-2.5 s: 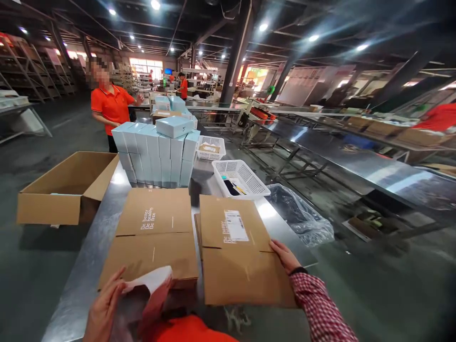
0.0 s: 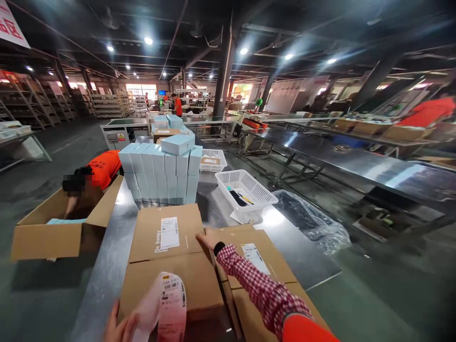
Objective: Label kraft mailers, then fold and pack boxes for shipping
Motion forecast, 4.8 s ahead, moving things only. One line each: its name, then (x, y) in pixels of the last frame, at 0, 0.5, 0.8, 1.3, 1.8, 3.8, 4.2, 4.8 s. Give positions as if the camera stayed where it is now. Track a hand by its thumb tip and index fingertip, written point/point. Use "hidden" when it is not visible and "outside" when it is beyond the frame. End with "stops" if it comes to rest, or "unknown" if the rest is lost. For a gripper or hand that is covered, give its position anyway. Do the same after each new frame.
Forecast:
strip of shipping labels: (166, 334) outside outside outside (158, 330) hidden outside outside
flat kraft mailer box: (171, 258) (262, 272) (287, 293) (287, 293) (287, 293) (287, 293) hidden hidden
flat kraft mailer box: hidden (169, 259) (169, 259) (169, 259) (169, 259) (199, 268) (267, 290) (277, 295)
white shipping label: (169, 233) (246, 244) (256, 262) (256, 262) (256, 262) (256, 262) hidden hidden
right hand: (197, 232)/(201, 227) (283, 254)/(279, 252) (251, 272)/(247, 250) outside/(178, 336) (161, 319)/(159, 303) (232, 256)/(229, 248) (273, 261)/(273, 251) (174, 341)/(173, 334)

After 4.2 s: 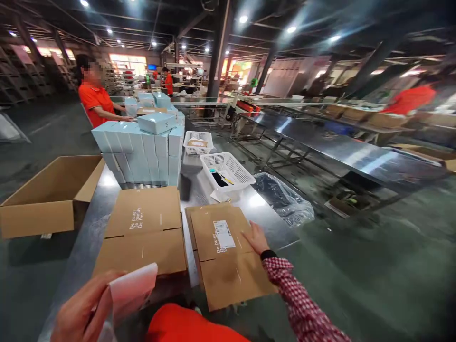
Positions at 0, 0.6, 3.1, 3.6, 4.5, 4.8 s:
strip of shipping labels: (133, 292) (118, 292) (138, 272) (131, 290) (133, 269) (135, 286)
flat kraft mailer box: (142, 233) (142, 233) hidden (235, 248) stops
left hand: (110, 293)/(119, 278) (120, 296)/(116, 274) (120, 269)/(127, 267) (104, 273)/(93, 255) (116, 283)/(121, 278) (118, 278)/(126, 271)
right hand: (237, 230)/(240, 222) (129, 289)/(133, 286) unknown

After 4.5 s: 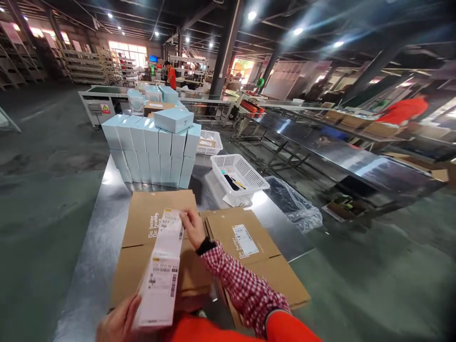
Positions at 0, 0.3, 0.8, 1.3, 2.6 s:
strip of shipping labels: (158, 290) (157, 305) (148, 307) (163, 306) (168, 302)
flat kraft mailer box: (160, 245) (160, 245) (160, 245) (194, 246) (262, 261)
white shipping label: (170, 233) (164, 220) (162, 220) (190, 223) (253, 243)
left hand: (140, 306)/(141, 296) (138, 297)/(144, 287) (133, 297)/(140, 286) (150, 296)/(151, 290) (161, 293)/(151, 281)
right hand: (176, 219)/(175, 221) (163, 219)/(166, 204) (165, 215)/(167, 205) unknown

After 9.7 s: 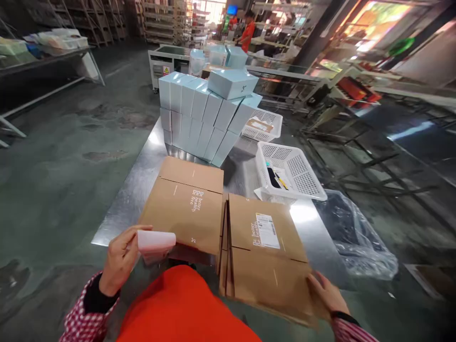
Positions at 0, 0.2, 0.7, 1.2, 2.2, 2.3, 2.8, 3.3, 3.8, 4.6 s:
strip of shipping labels: (156, 244) (159, 247) (160, 244) (163, 232) (167, 257) (167, 257) (163, 253) (166, 253) (169, 264) (159, 258)
flat kraft mailer box: (185, 204) (185, 204) (185, 204) (185, 204) (185, 204) (185, 204) (185, 204) (204, 216) (276, 251) (276, 251)
white shipping label: hidden hidden hidden hidden (186, 207) (185, 208) (185, 202) (200, 218) (269, 253) (269, 253)
left hand: (139, 235)/(149, 230) (137, 239)/(148, 235) (160, 247)/(158, 236) (162, 225)/(159, 215) (154, 246)/(159, 245) (154, 245)/(160, 244) (156, 244)/(162, 241) (154, 240)/(159, 240) (160, 252)/(166, 253) (154, 247)/(154, 237)
right hand: (305, 262)/(312, 267) (212, 258)/(210, 229) (166, 247)/(164, 245) (169, 225)/(168, 224) (189, 203)/(194, 194) (188, 204)/(192, 195) (178, 209)/(182, 196) (239, 225)/(236, 226) (196, 258)/(204, 226) (168, 243)/(166, 243)

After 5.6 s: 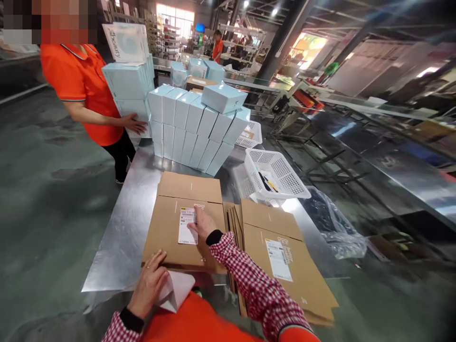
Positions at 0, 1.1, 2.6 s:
flat kraft mailer box: (185, 220) hidden (284, 263)
white shipping label: (187, 226) hidden (282, 269)
left hand: (166, 270)/(168, 272) (170, 280)/(173, 274) (174, 268)/(172, 273)

